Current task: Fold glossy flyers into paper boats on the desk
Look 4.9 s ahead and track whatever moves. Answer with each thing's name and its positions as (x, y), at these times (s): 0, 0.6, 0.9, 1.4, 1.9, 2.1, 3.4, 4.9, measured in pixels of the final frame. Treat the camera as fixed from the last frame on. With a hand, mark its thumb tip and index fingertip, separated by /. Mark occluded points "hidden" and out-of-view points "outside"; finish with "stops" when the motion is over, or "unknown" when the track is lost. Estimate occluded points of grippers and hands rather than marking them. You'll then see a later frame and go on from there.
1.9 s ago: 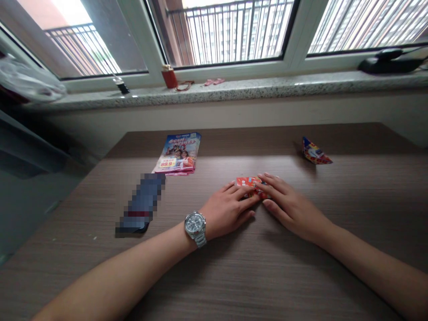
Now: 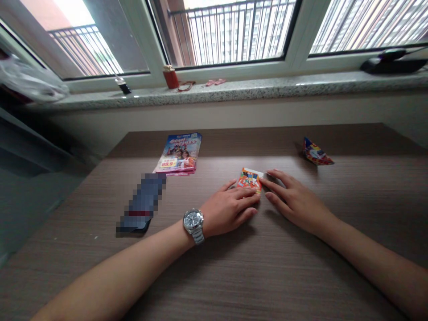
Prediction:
folded red and white glossy flyer: (249, 185) (254, 191) (255, 192) (254, 192) (255, 192) (255, 191) (248, 187) (248, 183)
left hand: (255, 213)/(263, 200) (260, 220)/(270, 206) (259, 213)/(269, 205) (257, 212)/(267, 204) (258, 215)/(268, 205) (258, 216)/(268, 205) (257, 212)/(261, 198) (260, 216)/(265, 197)
right hand: (268, 196)/(260, 181) (269, 188)/(265, 188) (266, 191)/(268, 192) (268, 208)/(270, 211) (267, 195)/(269, 198) (267, 192)/(269, 194) (267, 189)/(260, 188) (266, 172)/(269, 176)

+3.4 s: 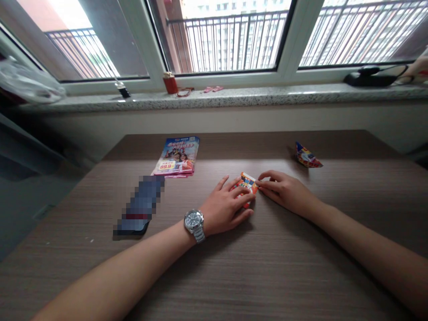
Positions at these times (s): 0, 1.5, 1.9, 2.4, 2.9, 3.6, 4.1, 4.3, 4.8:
left hand: (254, 213)/(257, 199) (256, 216)/(261, 198) (256, 216)/(261, 197) (255, 216)/(260, 201) (251, 211)/(256, 193) (245, 202)/(249, 190) (239, 195)/(251, 185) (239, 198)/(250, 195) (236, 189)/(242, 184)
right hand: (263, 191)/(256, 190) (262, 175)/(265, 178) (266, 179)/(265, 179) (267, 197)/(257, 187) (263, 205)/(252, 190) (264, 213)/(250, 203) (264, 210)/(252, 203) (262, 214)/(249, 204) (264, 209)/(252, 203)

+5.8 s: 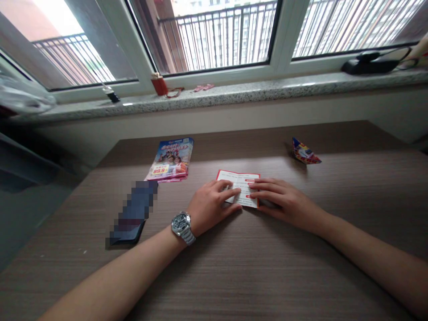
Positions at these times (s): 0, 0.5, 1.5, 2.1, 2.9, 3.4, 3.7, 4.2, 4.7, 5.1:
folded red and white glossy flyer: (238, 188) (242, 192) (244, 194) stops
left hand: (240, 206)/(241, 192) (248, 222)/(252, 202) (249, 223)/(258, 208) (248, 223)/(257, 207) (248, 224)/(257, 207) (249, 224)/(256, 206) (248, 224)/(256, 206) (247, 226)/(254, 206) (247, 226)/(255, 211) (241, 219)/(253, 209)
right hand: (261, 208)/(251, 198) (265, 199)/(260, 200) (260, 196)/(257, 195) (263, 207)/(249, 197) (263, 208)/(250, 196) (265, 207)/(249, 195) (265, 213)/(250, 200) (266, 216)/(251, 203) stops

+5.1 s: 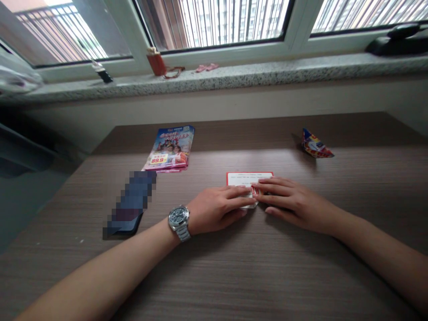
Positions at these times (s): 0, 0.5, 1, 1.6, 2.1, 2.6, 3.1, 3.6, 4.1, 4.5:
left hand: (243, 214)/(256, 203) (248, 226)/(258, 209) (247, 221)/(256, 206) (250, 225)/(258, 207) (249, 223)/(259, 206) (246, 221)/(255, 207) (246, 217)/(250, 206) (246, 219)/(255, 206) (248, 223)/(258, 207) (250, 227)/(258, 207)

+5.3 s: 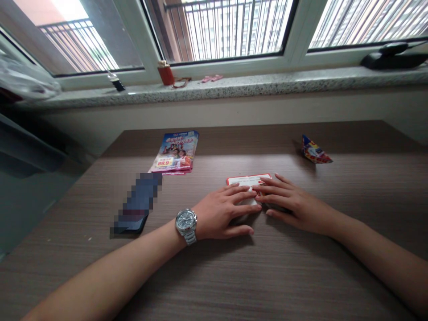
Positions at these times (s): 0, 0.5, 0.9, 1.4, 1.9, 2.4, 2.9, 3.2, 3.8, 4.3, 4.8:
right hand: (271, 212)/(256, 202) (267, 200)/(266, 199) (265, 201)/(269, 203) (275, 179)/(280, 182) (266, 197)/(270, 198) (263, 207)/(268, 208) (261, 209)/(268, 208) (267, 201)/(271, 205) (274, 179)/(279, 182) (274, 185)/(271, 184) (269, 205)/(254, 193)

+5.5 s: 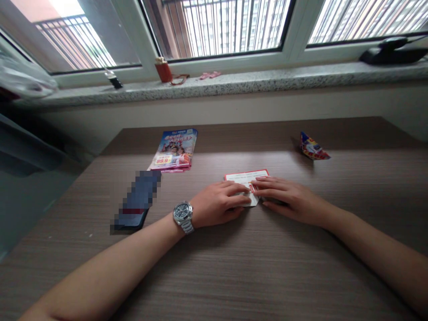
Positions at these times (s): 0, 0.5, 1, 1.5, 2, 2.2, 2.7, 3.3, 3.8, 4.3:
left hand: (242, 208)/(251, 203) (243, 200)/(252, 192) (242, 196)/(249, 182) (243, 203)/(250, 195) (246, 214)/(257, 198) (248, 215)/(258, 199) (248, 218)/(260, 199) (247, 215)/(258, 195) (248, 218)/(258, 195) (247, 221)/(258, 195)
right hand: (268, 204)/(252, 195) (265, 216)/(248, 205) (263, 220)/(245, 208) (266, 213)/(249, 202) (268, 204)/(254, 193) (268, 202)/(254, 193) (268, 203)/(253, 193) (269, 212)/(255, 200) (268, 219)/(254, 202) (269, 214)/(254, 203)

